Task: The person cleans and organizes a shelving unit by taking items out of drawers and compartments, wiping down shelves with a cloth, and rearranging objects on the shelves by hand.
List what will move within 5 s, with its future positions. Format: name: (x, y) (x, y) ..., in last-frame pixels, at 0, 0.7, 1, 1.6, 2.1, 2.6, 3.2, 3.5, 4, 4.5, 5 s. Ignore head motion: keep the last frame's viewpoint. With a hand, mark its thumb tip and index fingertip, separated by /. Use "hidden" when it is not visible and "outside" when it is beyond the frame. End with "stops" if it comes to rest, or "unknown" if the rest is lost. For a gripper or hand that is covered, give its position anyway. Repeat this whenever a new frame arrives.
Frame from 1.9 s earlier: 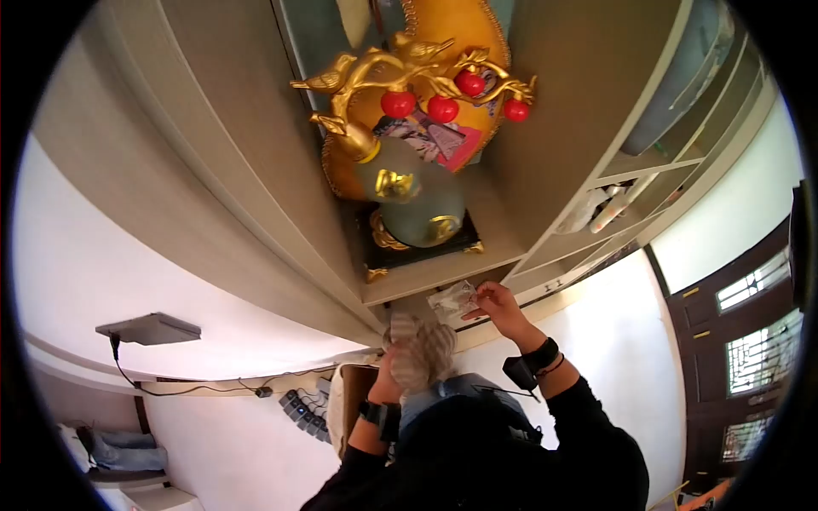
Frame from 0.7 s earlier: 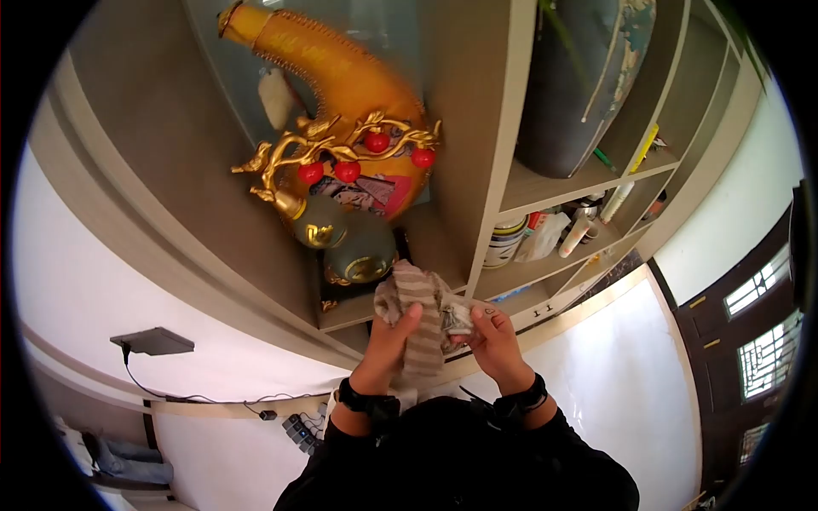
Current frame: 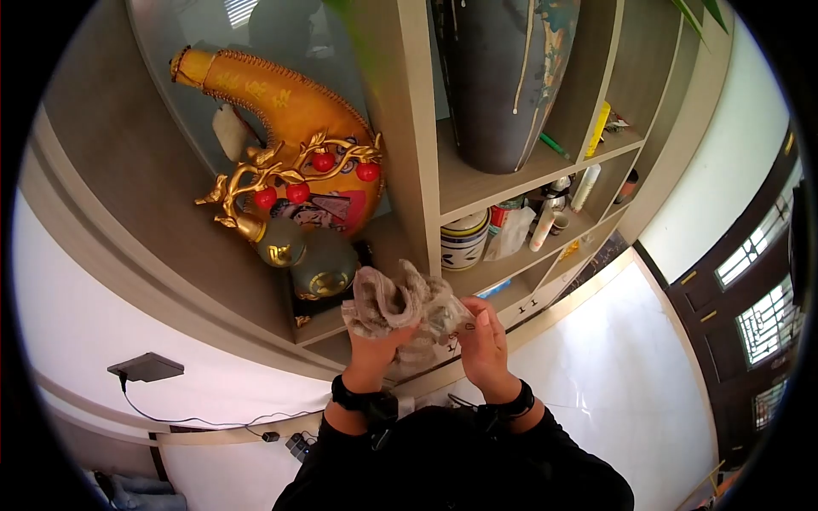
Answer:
striped beige cloth: (399, 310) (402, 311) (393, 300) (422, 309) (417, 310) (409, 311) (406, 309) (433, 315) (402, 311) (411, 316) (380, 300)
small clear glass cup: (450, 319) (451, 326) (472, 303) (462, 300) (450, 298) (452, 307) (467, 289) (472, 297) (450, 333) (460, 341) (434, 332)
left hand: (418, 319)/(394, 286) (419, 309)/(398, 288) (392, 309)/(373, 269) (434, 312)/(423, 281) (425, 309)/(412, 284) (422, 315)/(411, 291) (353, 289)/(400, 269) (453, 347)/(423, 282) (379, 300)/(367, 300) (428, 318)/(404, 293) (345, 303)/(379, 280)
right hand: (483, 312)/(457, 301) (454, 340)/(456, 317) (492, 308)/(490, 299) (491, 297)/(485, 291) (470, 301)/(462, 299) (469, 319)/(463, 306) (473, 296)/(467, 295) (451, 329)/(451, 308) (444, 341)/(441, 339) (432, 348)/(428, 339) (436, 345)/(436, 351)

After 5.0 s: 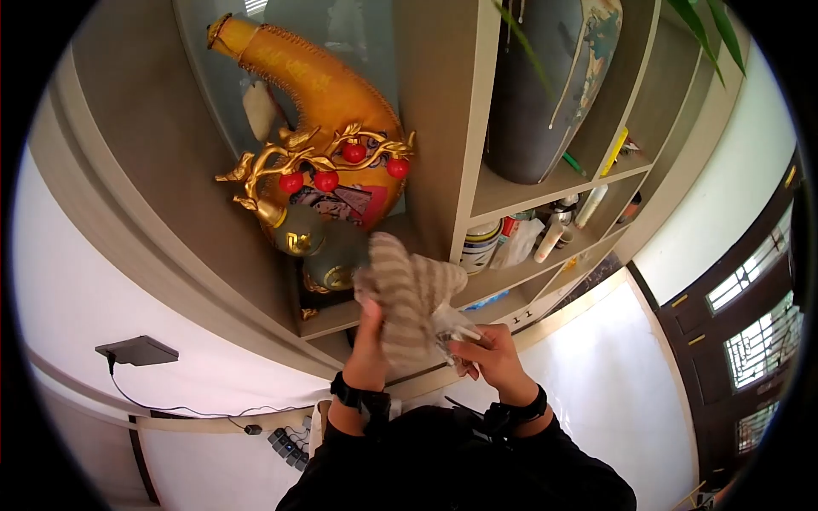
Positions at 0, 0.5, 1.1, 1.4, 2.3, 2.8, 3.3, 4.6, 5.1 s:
striped beige cloth: (406, 296) (443, 306) (444, 310) (433, 304) (439, 316) (439, 327) (429, 326) (419, 317) (438, 317)
small clear glass cup: (454, 332) (464, 343) (473, 340) (467, 337) hidden hidden (458, 348) (467, 332) (472, 324)
left hand: (373, 297)/(404, 276) (448, 315)/(436, 288) (454, 321)/(435, 294) (442, 309)/(427, 287) (443, 320)/(430, 301) (446, 336)/(435, 316) (434, 317)/(426, 302) (429, 327)/(419, 300) (453, 337)/(439, 301)
right hand: (455, 344)/(454, 351) (452, 358)/(450, 363) (462, 347)/(456, 349) (456, 349)/(456, 355) (464, 351)/(459, 319) (451, 329)/(453, 342) (470, 316)/(461, 339) (490, 309)/(480, 327) (474, 313)/(474, 326)

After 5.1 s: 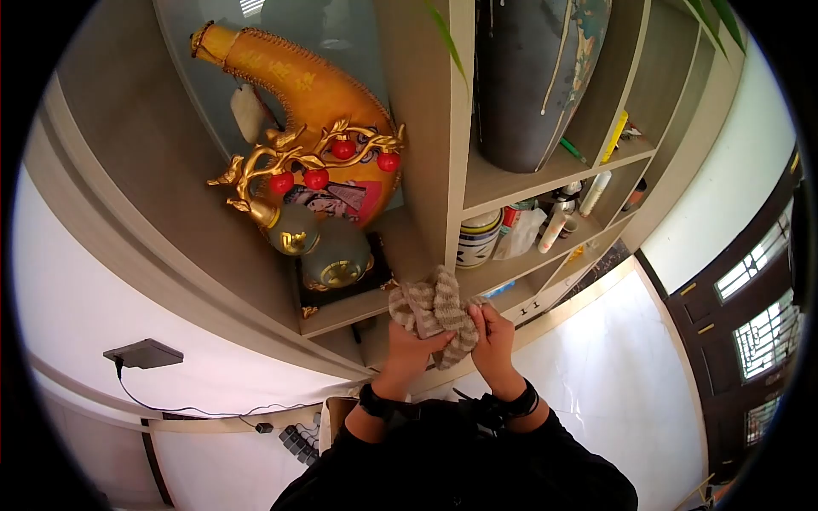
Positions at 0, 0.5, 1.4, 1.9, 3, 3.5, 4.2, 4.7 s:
striped beige cloth: (435, 313) (427, 318) (423, 338) (377, 382) (367, 388) (351, 386) (340, 426) (332, 431)
small clear glass cup: (470, 319) (467, 323) (451, 335) (452, 329) (490, 273) stops
left hand: (450, 333)/(436, 296) (442, 326)/(424, 297) (441, 351)/(426, 314) (376, 384)/(367, 369) (359, 388)/(356, 369) (357, 383)/(358, 369) (334, 427)/(330, 414) (324, 429)/(321, 417)
right hand: (472, 308)/(473, 321) (476, 312)/(471, 317) (465, 319)/(463, 320) (475, 309)/(470, 320) (503, 272)/(516, 260) (483, 331)/(483, 328) (411, 343)/(419, 330) (406, 329)/(411, 323)

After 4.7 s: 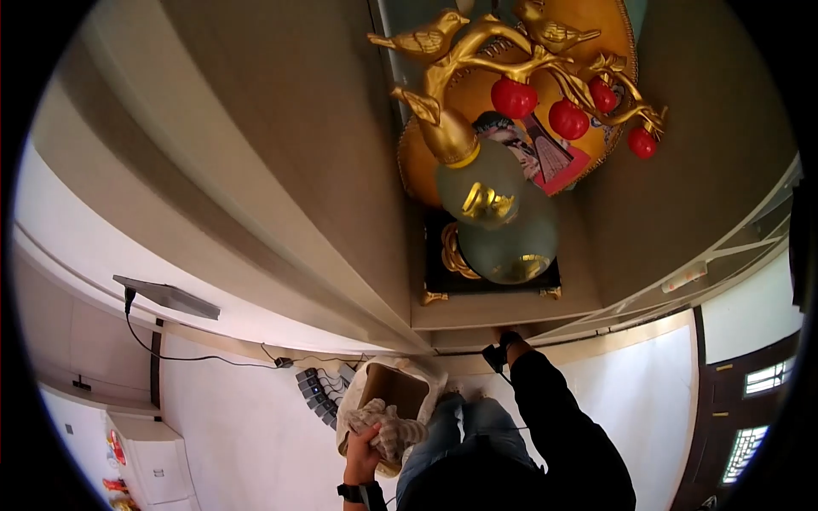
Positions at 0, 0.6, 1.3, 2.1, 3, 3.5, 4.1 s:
striped beige cloth: (386, 428) (413, 417) (393, 413) (384, 410) (460, 424) (457, 436) (458, 422)
pen with black grip: (495, 329) (489, 340) hidden hidden (496, 382) (486, 345) hidden
left hand: (379, 425)/(377, 408) (406, 414)/(407, 399) (387, 411)/(387, 396) (376, 404)/(380, 392) (455, 418)/(453, 408) (455, 431)/(454, 425) (458, 419)/(457, 413)
right hand: (488, 317)/(494, 312) (497, 356)/(501, 357) (474, 318)/(484, 309) (468, 334)/(478, 329) (511, 392)/(511, 388) (498, 362)/(498, 345) (442, 309)/(445, 307)

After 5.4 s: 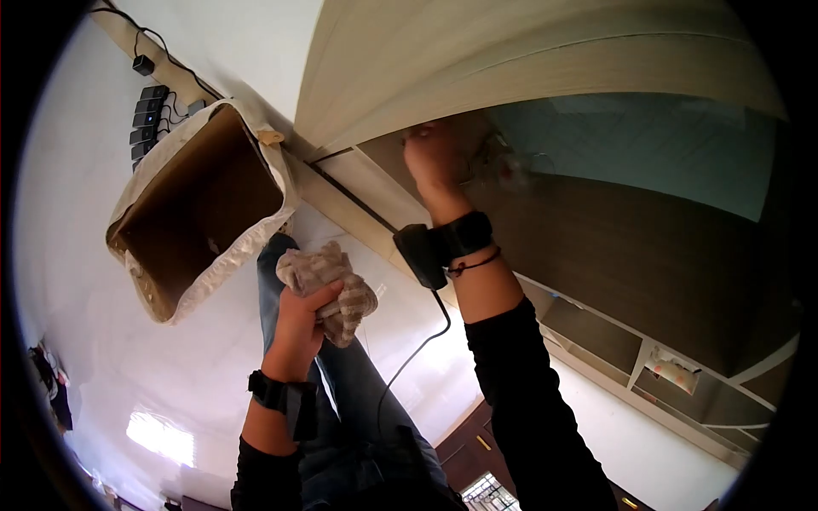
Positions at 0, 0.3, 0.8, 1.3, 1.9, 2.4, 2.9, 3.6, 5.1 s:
striped beige cloth: (330, 289) (322, 288) (312, 287) (311, 292) (290, 344) (313, 453) (450, 492) outside outside
pen with black grip: hidden hidden (442, 187) (445, 185) (450, 182) (569, 404) (567, 405) (624, 408) (601, 398)
left hand: (336, 285)/(334, 263) (319, 282)/(323, 264) (308, 281)/(309, 260) (308, 287)/(307, 267) (280, 343)/(282, 314) (296, 467)/(291, 427) outside/(447, 489) outside outside
right hand: (413, 131)/(420, 110) (395, 129)/(411, 103) (435, 188)/(445, 171) (429, 125)/(445, 114) (431, 224)/(451, 211) (545, 420)/(556, 419) (547, 415)/(557, 413) (610, 416)/(614, 415) (585, 399)/(587, 401)

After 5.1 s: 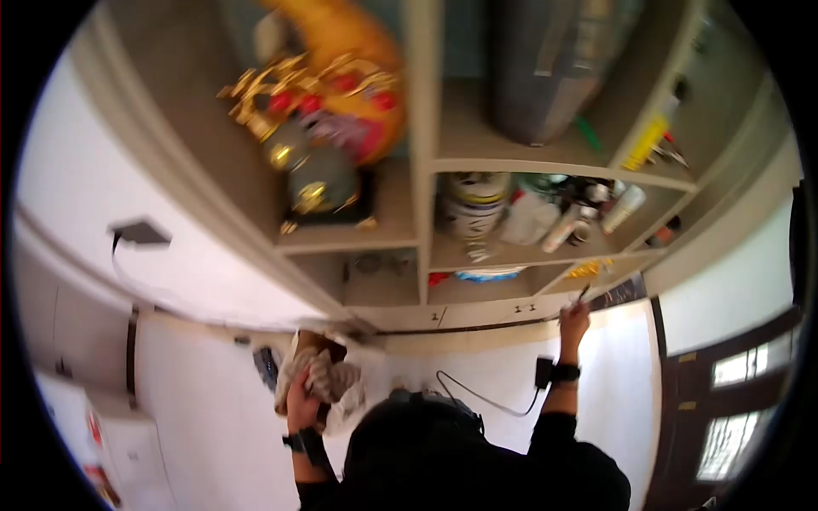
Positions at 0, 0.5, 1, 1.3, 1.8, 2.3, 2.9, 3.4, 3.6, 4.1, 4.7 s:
striped beige cloth: (325, 377) (318, 386) (268, 393) (274, 383) (290, 378) (291, 389) (286, 397) (286, 397) (286, 396) stops
pen with black grip: (582, 295) (444, 349) (413, 295) (418, 293) (385, 294) hidden hidden hidden hidden hidden hidden
left hand: (320, 383)/(317, 365) (305, 382)/(309, 375) (254, 389)/(259, 381) (258, 378)/(264, 371) (276, 372)/(282, 367) (274, 384)/(282, 380) (269, 394)/(277, 390) (270, 393)/(277, 389) (272, 391)/(279, 387) stops
right hand: (563, 309)/(570, 309) (449, 364)/(451, 357) (406, 308)/(410, 311) (409, 310)/(415, 306) (388, 307)/(392, 308) unknown

